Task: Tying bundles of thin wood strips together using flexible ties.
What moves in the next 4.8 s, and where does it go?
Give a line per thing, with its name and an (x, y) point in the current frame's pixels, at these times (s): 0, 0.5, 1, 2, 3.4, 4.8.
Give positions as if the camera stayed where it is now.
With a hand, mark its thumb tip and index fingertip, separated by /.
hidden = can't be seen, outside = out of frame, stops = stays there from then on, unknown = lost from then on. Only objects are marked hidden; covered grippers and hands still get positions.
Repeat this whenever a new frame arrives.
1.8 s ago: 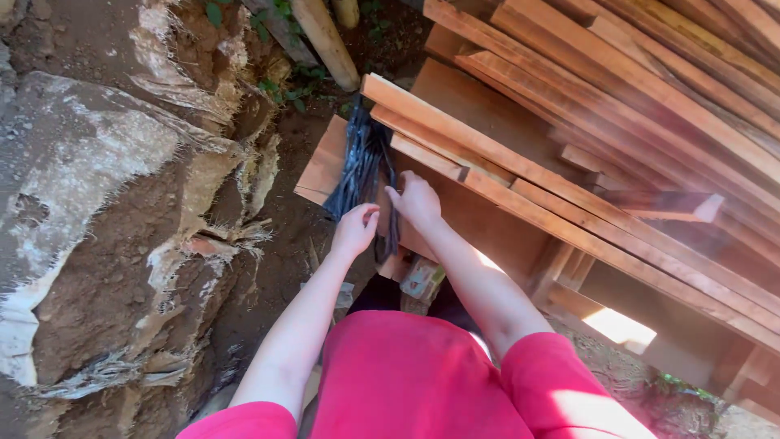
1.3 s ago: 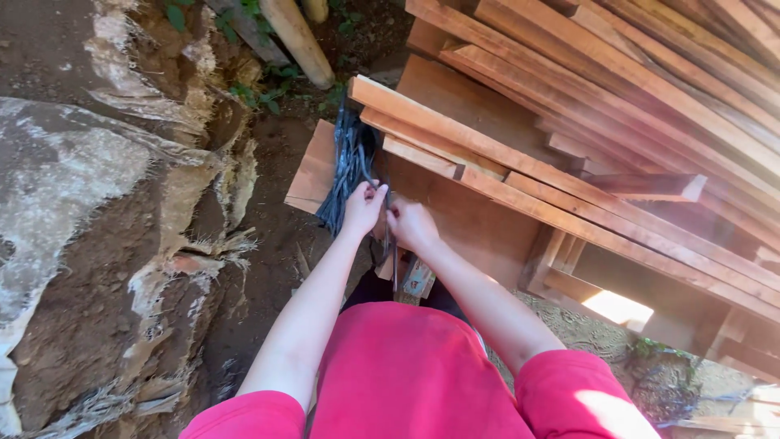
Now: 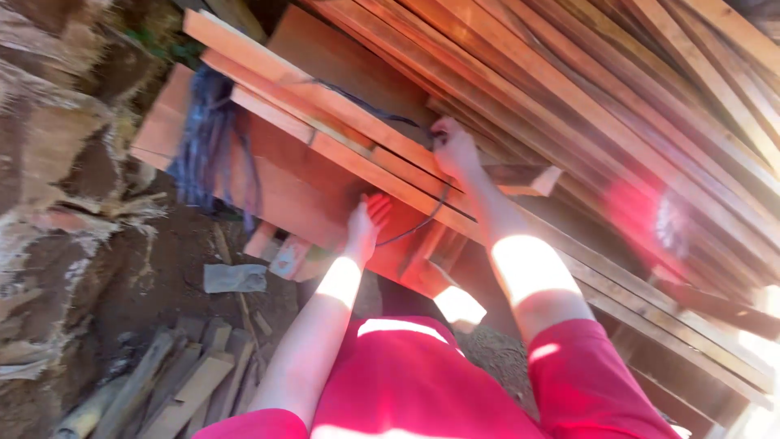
dark plastic tie strip: (444, 165) (448, 175) (410, 208) (409, 225) (441, 181) (445, 173)
left hand: (358, 196)/(378, 194) (361, 178)/(385, 168) (399, 223)/(400, 218) (373, 260)/(378, 252) (456, 168)/(460, 154) (458, 165)/(455, 163)
right hand: (438, 140)/(433, 130) (419, 126)/(437, 139) (459, 182)/(443, 159) (455, 211)/(452, 207) (441, 196)/(438, 195) (463, 166)/(465, 150)

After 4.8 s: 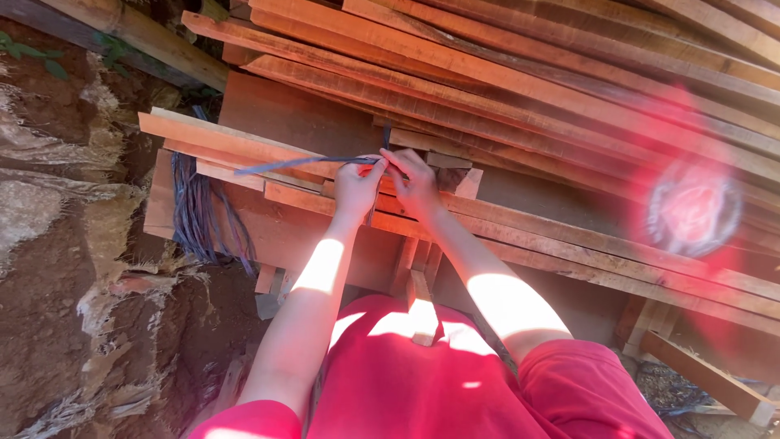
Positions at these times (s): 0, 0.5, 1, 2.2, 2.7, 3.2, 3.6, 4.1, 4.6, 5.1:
dark plastic tie strip: (374, 177) (377, 178) (384, 179) (381, 192) (380, 194) (379, 196) (382, 176) (381, 187) (385, 187) (378, 183)
left hand: (387, 164)/(385, 162) (379, 163)/(377, 162) (386, 161)/(382, 159) (362, 201)/(378, 210) (379, 209)/(375, 233) (378, 204)/(374, 184) (384, 174)/(385, 189) (391, 195)/(381, 213) (394, 195)/(385, 214) (377, 164)/(376, 184)
right hand: (388, 165)/(381, 150) (382, 178)/(381, 164) (392, 157)/(388, 156) (391, 149)/(396, 161) (393, 151)/(397, 161) (392, 149)/(396, 157) (387, 156)/(394, 163) (390, 163)/(392, 168) (376, 175)/(382, 177) (382, 168)/(390, 177)

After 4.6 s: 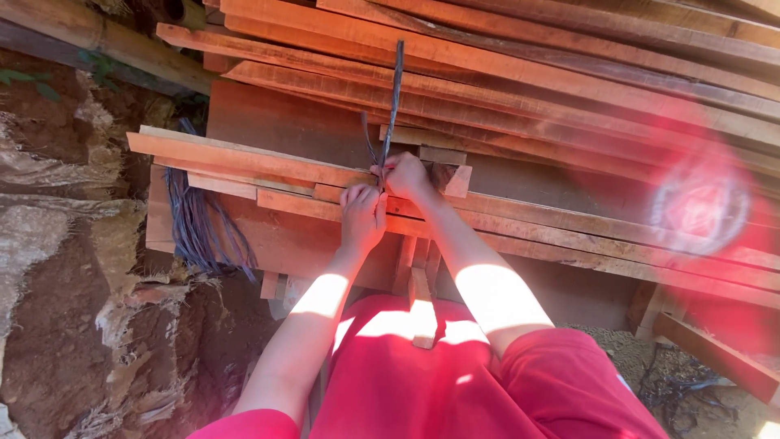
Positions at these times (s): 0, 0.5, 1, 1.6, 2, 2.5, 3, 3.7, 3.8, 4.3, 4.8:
dark plastic tie strip: (380, 183) (372, 179) (374, 177) (373, 179) (371, 179) (371, 186) (367, 170) (372, 181) (372, 177) (370, 162) (372, 162)
left hand: (387, 192)/(380, 212) (368, 161)/(370, 182) (361, 164)/(371, 182) (361, 163)/(371, 181) (359, 165)/(369, 183) (375, 191)/(378, 206) (359, 135)/(365, 158) (359, 177)/(373, 189) (361, 166)/(360, 174) (372, 130)/(375, 137) (360, 151)/(365, 134)
right hand: (371, 171)/(378, 173) (377, 163)/(386, 172) (377, 164)/(380, 168) (382, 177)/(380, 173) (374, 172)/(384, 172) (373, 163)/(385, 170) (371, 160)/(381, 167) (374, 151)/(378, 164) (371, 149)/(367, 158) (367, 167)/(367, 168) (369, 160)/(377, 174)

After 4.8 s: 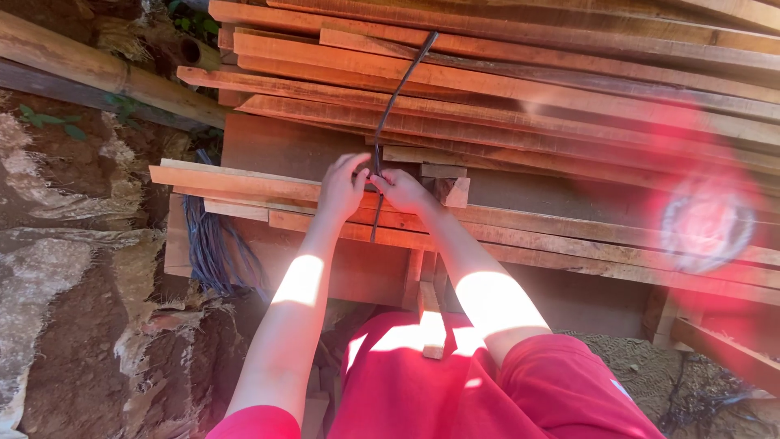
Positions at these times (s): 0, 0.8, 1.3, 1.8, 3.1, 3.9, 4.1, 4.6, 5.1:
left hand: (365, 173)/(370, 157) (350, 175)/(362, 158) (384, 200)/(375, 197) (376, 197)/(375, 199) (362, 185)/(368, 193) (364, 196)/(370, 189) (363, 197)/(362, 193) (370, 190)/(371, 188) (377, 189)/(375, 187)
right hand: (374, 181)/(382, 195) (375, 177)/(367, 180) (385, 193)/(389, 195) (377, 191)/(382, 188) (376, 181)/(376, 186) (377, 183)/(373, 184) (378, 181)/(377, 186) (379, 181)/(377, 185) (383, 192)/(377, 177)

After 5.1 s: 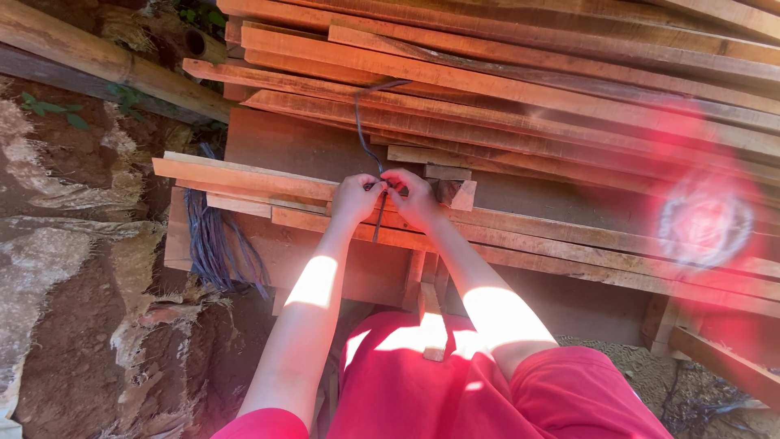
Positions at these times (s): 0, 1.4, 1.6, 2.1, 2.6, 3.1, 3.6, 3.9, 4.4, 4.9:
left hand: (383, 188)/(380, 186) (374, 167)/(372, 181) (376, 164)/(376, 176) (371, 156)/(379, 165) (367, 160)/(381, 166) (371, 158)/(378, 163) (373, 157)/(377, 164) (374, 156)/(379, 165) (370, 154)/(373, 164) (368, 152)/(370, 163)
right hand: (389, 191)/(383, 176) (395, 182)/(395, 185) (392, 184)/(395, 187) (388, 201)/(396, 207) (391, 190)/(385, 194) (392, 202)/(391, 198) (390, 197)/(389, 194) (394, 190)/(389, 188) (382, 202)/(389, 217) (398, 197)/(390, 204)

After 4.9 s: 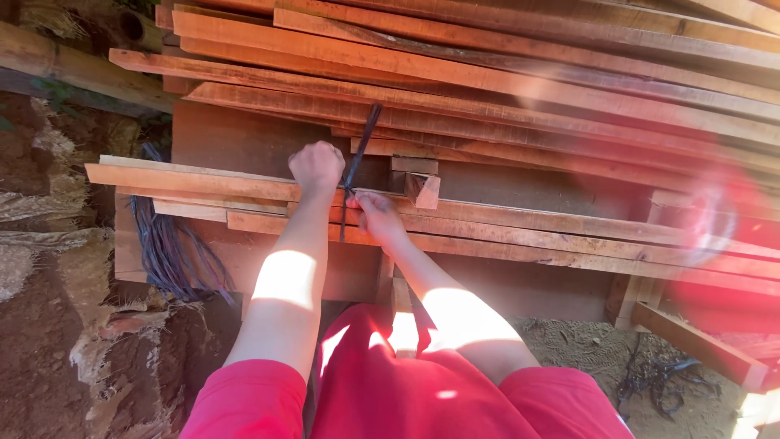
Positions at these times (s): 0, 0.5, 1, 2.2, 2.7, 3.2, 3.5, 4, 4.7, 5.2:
dark plastic tie strip: (346, 190) (343, 190) (326, 191) stops
dark plastic tie strip: hidden hidden hidden hidden (148, 292) (246, 298) (329, 330) (549, 325) (610, 311) (618, 297)
left hand: (325, 150)/(330, 162) (320, 147)/(318, 165) (328, 202)/(312, 180) (143, 273)/(137, 272) (150, 309)/(148, 305) (165, 307)/(196, 301) (201, 303)/(216, 292) (448, 333)/(450, 315) (560, 284)/(581, 233) (560, 280)/(580, 227)
right hand: (359, 197)/(352, 205) (357, 205)/(349, 204) (356, 254)/(353, 192) (180, 322)/(176, 290) (148, 292)/(166, 275) (199, 240)/(203, 233) (302, 276)/(297, 264) (552, 290)/(534, 290) (629, 265)/(633, 245) (635, 261)/(640, 240)

